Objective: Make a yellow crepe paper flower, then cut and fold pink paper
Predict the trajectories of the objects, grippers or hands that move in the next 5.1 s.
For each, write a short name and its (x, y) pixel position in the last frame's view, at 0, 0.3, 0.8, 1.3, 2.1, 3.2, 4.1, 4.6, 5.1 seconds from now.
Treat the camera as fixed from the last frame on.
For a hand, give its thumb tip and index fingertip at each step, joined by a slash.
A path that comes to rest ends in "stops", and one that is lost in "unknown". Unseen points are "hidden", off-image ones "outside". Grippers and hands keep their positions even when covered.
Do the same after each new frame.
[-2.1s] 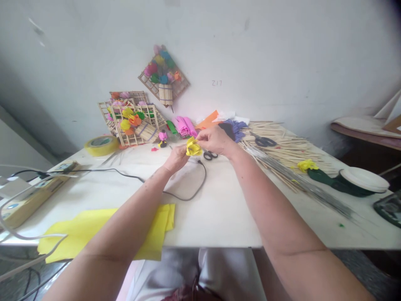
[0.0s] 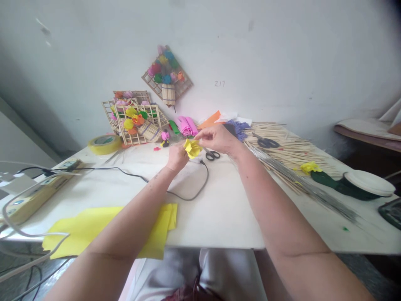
left hand: (190, 150)/(191, 151) (187, 148)/(191, 147) (187, 145)/(188, 146) (188, 145)/(189, 147) (187, 147)/(189, 148) (194, 150)/(196, 157) (199, 157)/(199, 158) stops
right hand: (199, 143)/(195, 141) (200, 138)/(198, 138) (198, 139)/(200, 144) (194, 143)/(193, 148) (195, 143)/(195, 148) (196, 139)/(193, 139) (204, 147)/(201, 150) (201, 150)/(200, 155) (200, 150)/(199, 155)

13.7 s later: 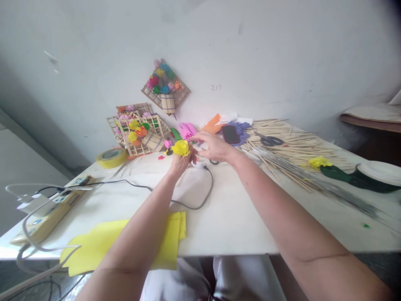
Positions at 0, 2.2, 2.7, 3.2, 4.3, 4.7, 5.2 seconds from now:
yellow crepe paper flower: (181, 148) (187, 155) (185, 152) (193, 140) (198, 151) (196, 151) (195, 147)
left hand: (195, 146)/(197, 156) (195, 149)/(192, 143) unknown
right hand: (199, 152)/(189, 141) (198, 159)/(189, 139) (192, 161)/(190, 161) (199, 154)/(196, 155) (201, 159)/(199, 159) (197, 160)/(199, 160) (198, 160)/(195, 161)

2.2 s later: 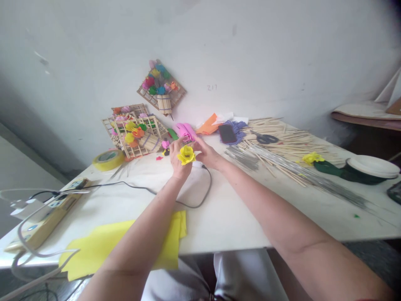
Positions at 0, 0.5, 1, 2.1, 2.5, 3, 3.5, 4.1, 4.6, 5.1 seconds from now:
yellow crepe paper flower: (185, 155) (183, 152) (191, 140) (196, 150) (194, 151) (193, 146) (167, 135) (165, 132) (165, 133) (172, 135)
white hot glue gun: (197, 165) (197, 165) (197, 165) (197, 165) (197, 165) (197, 165) (197, 165) (197, 165) (186, 162) (187, 161)
right hand: (196, 158)/(187, 139) (190, 161)/(188, 160) (197, 154)/(194, 155) (199, 158)/(198, 158) stops

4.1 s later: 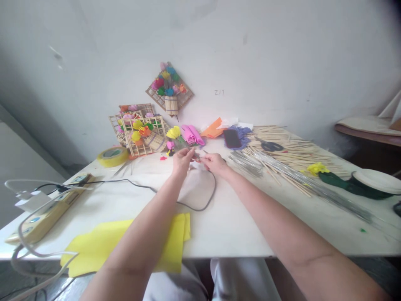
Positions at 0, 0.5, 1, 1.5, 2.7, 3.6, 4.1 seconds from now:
yellow crepe paper flower: (174, 133) (172, 134) (179, 136) (191, 144) (193, 148) stops
white hot glue gun: (197, 166) (196, 164) (195, 163) (200, 159) (201, 158) (207, 158) hidden
left hand: (195, 148)/(195, 155) (187, 151)/(186, 157) (183, 155)/(184, 160) (190, 159)/(190, 158) (189, 162)/(190, 161) (187, 162)/(187, 164) (188, 160)/(185, 160)
right hand: (200, 159)/(201, 166) (199, 165)/(202, 161) (201, 166)/(201, 163) (207, 164)/(208, 161) (205, 164)/(207, 161) (213, 163)/(213, 161) (202, 166)/(201, 162)

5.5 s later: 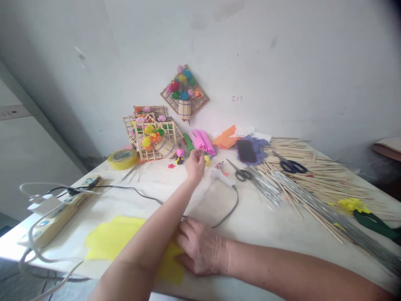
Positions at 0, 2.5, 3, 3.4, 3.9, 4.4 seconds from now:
pink crepe paper: (202, 140) (203, 127) (205, 127) stops
left hand: (202, 156)/(201, 152) (191, 161)/(191, 158) stops
right hand: (178, 260)/(180, 245) (213, 135)/(214, 129) (217, 133)/(219, 128) unknown

